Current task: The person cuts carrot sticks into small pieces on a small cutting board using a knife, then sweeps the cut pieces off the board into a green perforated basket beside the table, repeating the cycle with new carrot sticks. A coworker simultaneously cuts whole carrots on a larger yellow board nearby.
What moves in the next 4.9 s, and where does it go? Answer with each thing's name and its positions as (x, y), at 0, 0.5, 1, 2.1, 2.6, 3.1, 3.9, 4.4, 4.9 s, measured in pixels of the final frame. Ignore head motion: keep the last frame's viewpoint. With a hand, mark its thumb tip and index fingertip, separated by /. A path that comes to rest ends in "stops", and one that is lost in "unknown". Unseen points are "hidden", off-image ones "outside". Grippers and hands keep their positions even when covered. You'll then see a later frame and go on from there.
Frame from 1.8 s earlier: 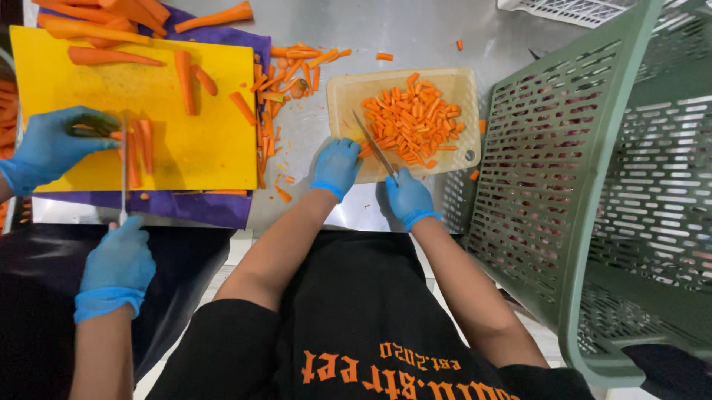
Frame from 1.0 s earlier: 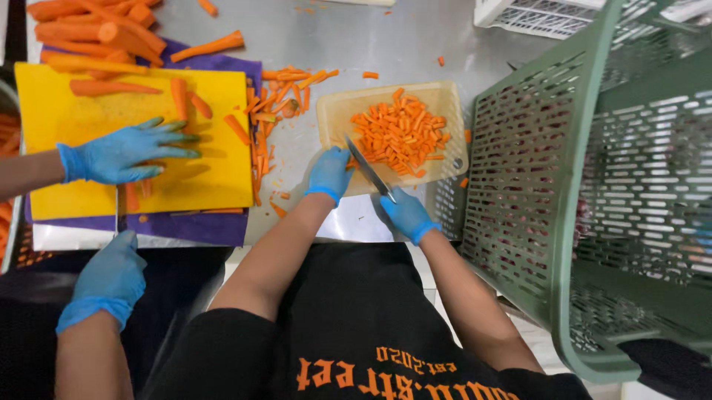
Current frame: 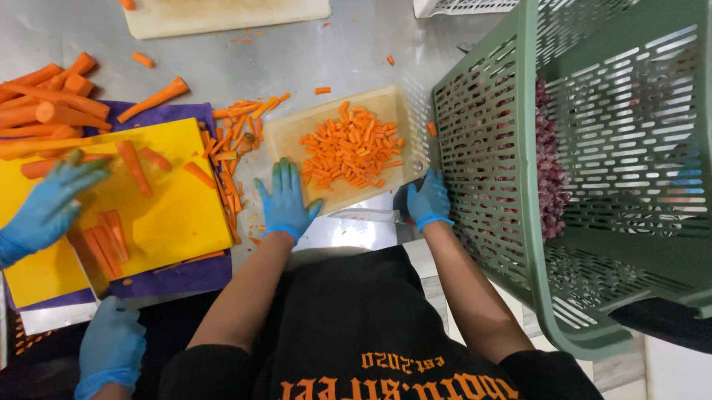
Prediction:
small beige cutting board: (345, 152) (334, 156) (334, 154) (333, 154) (333, 155) (346, 159) (356, 220) (390, 336) (368, 282)
pile of chopped carrots: (352, 148) (352, 148) (352, 148) (352, 148) (352, 148) (337, 156) (361, 249) (406, 373) (378, 327)
left hand: (321, 201)/(292, 164) (313, 207)/(282, 170) (313, 208)/(282, 172) (315, 206)/(283, 171) (314, 204)/(282, 170) (306, 202)/(278, 170) (265, 190)/(264, 185) (314, 324)/(318, 317) outside/(266, 397)
right hand: (410, 184)/(433, 165) (413, 179)/(419, 170) (400, 201)/(410, 197) (414, 131)/(418, 129) (408, 131)/(417, 118) (413, 157)/(402, 151) (424, 236)/(415, 220) (447, 338)/(435, 325) (396, 273)/(391, 262)

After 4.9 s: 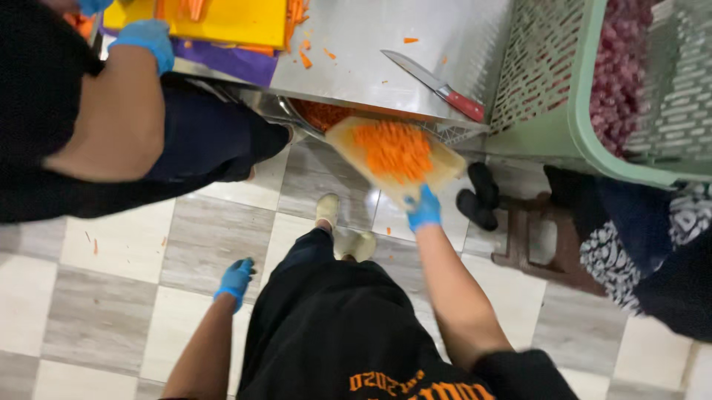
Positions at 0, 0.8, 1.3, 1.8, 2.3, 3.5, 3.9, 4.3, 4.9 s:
small beige cutting board: (395, 156) (412, 240) (376, 183) (368, 37) (418, 35) outside outside outside (417, 1)
red-handled knife: (434, 86) (434, 86) (434, 86) (449, 73) (462, 63) (464, 54) (474, 33) (438, 76) (462, 63)
thin carrot stick: outside outside outside outside outside hidden hidden (361, 40) (353, 12)
left hand: (256, 252)/(262, 257) (293, 239)/(280, 248) (292, 144)/(306, 158) (285, 46)/(292, 80) (360, 80)/(352, 93) outside (413, 60)/(408, 55) (368, 64)/(355, 56) (361, 36)/(349, 31)
right hand: (425, 172)/(422, 166) (451, 270)/(443, 259) (456, 190)/(445, 181) (450, 115)/(456, 121) (459, 106)/(462, 118) (464, 99)/(459, 109) (462, 75)/(457, 82) (441, 123)/(450, 122) (457, 108)/(462, 116)

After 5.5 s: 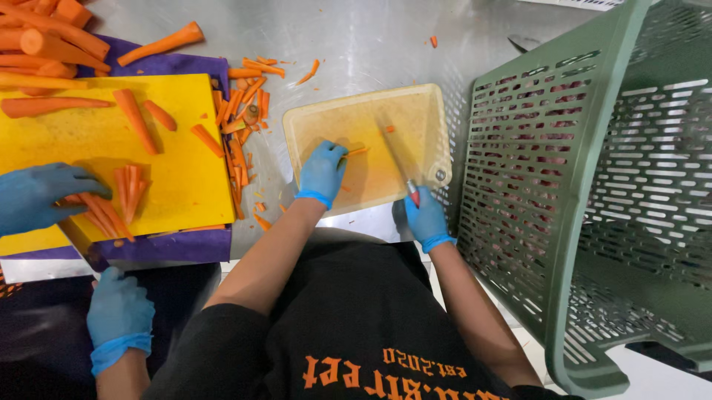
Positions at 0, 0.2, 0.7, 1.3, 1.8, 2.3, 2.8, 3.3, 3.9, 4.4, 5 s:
red-handled knife: (400, 164) (395, 164) (390, 180) (382, 180) (384, 183) (375, 167) (394, 151) (404, 150) (395, 155) (395, 159) (390, 154)
left hand: (345, 159)/(347, 153) (356, 159)/(356, 151) (353, 163)/(359, 154) (354, 172)/(350, 166) (356, 169)/(356, 161) (255, 122)/(239, 97) (243, 94)/(239, 82) (259, 107)/(250, 96) (326, 141)/(330, 127) (349, 154)/(343, 128) (365, 172)/(368, 156)
right hand: (405, 196)/(414, 190) (405, 197)/(411, 190) (403, 208)/(410, 204) (400, 214)/(409, 211) (400, 215)/(405, 209) (389, 197)/(395, 192) (404, 182)/(413, 185) (408, 181)/(416, 187) (404, 188)/(414, 188) (402, 194)/(411, 196) (402, 189)/(410, 189)

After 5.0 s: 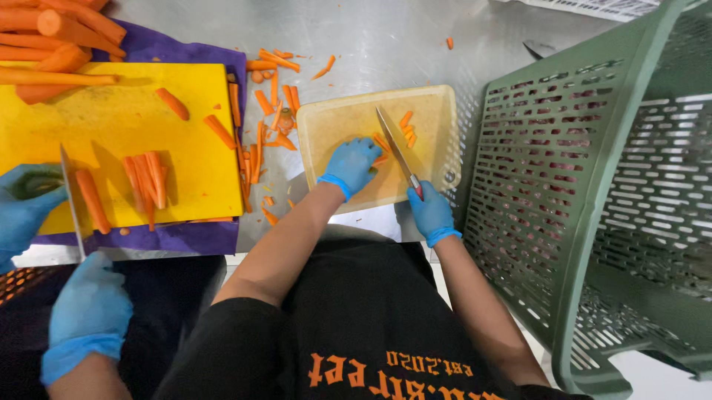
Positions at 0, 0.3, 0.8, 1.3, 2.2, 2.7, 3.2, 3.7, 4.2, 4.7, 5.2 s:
red-handled knife: (399, 154) (401, 156) (394, 166) (378, 171) (405, 156) (397, 158) (402, 141) (403, 129) (400, 161) (394, 164) (386, 171)
few carrot strips: hidden hidden hidden hidden (232, 117) (365, 163) (381, 193) (382, 153) (377, 138) (380, 142) (368, 144)
left hand: (373, 171)/(378, 156) (373, 168)/(380, 152) (369, 173)/(369, 153) (370, 172)/(369, 158) (231, 125)/(218, 120) (371, 165)/(368, 160) (379, 201)/(380, 196) (354, 156)/(351, 151) (375, 148)/(371, 139) (372, 148)/(378, 139) (369, 151)/(367, 142)
right hand: (409, 191)/(417, 191) (408, 193)/(415, 192) (401, 202)/(408, 201) (387, 208)/(397, 207) (412, 189)/(421, 190) (399, 196)/(404, 204) (390, 180)/(392, 186) (396, 163)/(397, 167) (408, 196)/(415, 187) (408, 196)/(417, 196) (402, 199)/(411, 197)

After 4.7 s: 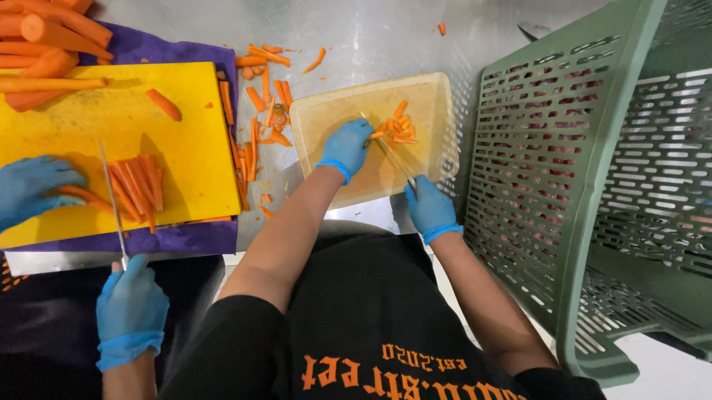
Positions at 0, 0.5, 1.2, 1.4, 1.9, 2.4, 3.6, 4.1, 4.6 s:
red-handled knife: (392, 156) (384, 164) (380, 160) (385, 166) (387, 154) (382, 154) (400, 147) (371, 163) (363, 175)
few carrot strips: (377, 134) (364, 137) (347, 141) (336, 149) hidden hidden hidden hidden hidden
carrot stick: hidden hidden hidden hidden hidden hidden (363, 153) (359, 151) (347, 163)
left hand: (368, 141)/(374, 131) (365, 144)/(363, 134) (344, 148)/(344, 133) (338, 152)/(335, 140) (363, 140)/(366, 132) (287, 100)/(266, 95) (356, 155)/(363, 145) (352, 164)/(352, 154) (342, 171)/(342, 160)
right hand: (407, 188)/(416, 187) (401, 191)/(411, 189) (395, 195)/(403, 194) (396, 199)/(404, 196) (401, 188)/(412, 189) (396, 183)/(403, 179) (405, 177)/(416, 179) (385, 193)/(394, 189) (377, 202)/(388, 198)

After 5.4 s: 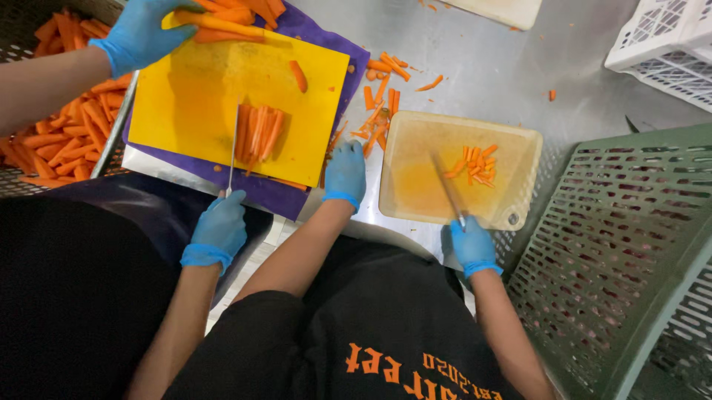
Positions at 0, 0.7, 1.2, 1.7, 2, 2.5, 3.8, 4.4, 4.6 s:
red-handled knife: (451, 192) (468, 190) (467, 191) (464, 193) (457, 195) (477, 189) (466, 180) stops
bundle of long carrot sticks: (259, 133) (259, 133) (279, 125) (314, 133) (420, 176) (474, 177) (460, 175) stops
left hand: (353, 163)/(352, 142) (372, 166)/(372, 138) (282, 140)/(265, 126) (299, 141)/(289, 132) (403, 183)/(408, 167) (448, 173)/(454, 157) (408, 190)/(423, 169) (396, 190)/(399, 183) (417, 195)/(416, 188)
right hand: (454, 223)/(464, 226) (466, 221)/(475, 226) (466, 221)/(474, 227) (462, 223)/(470, 229) (456, 225)/(464, 229) (470, 218)/(475, 224) (460, 211)/(466, 218) stops

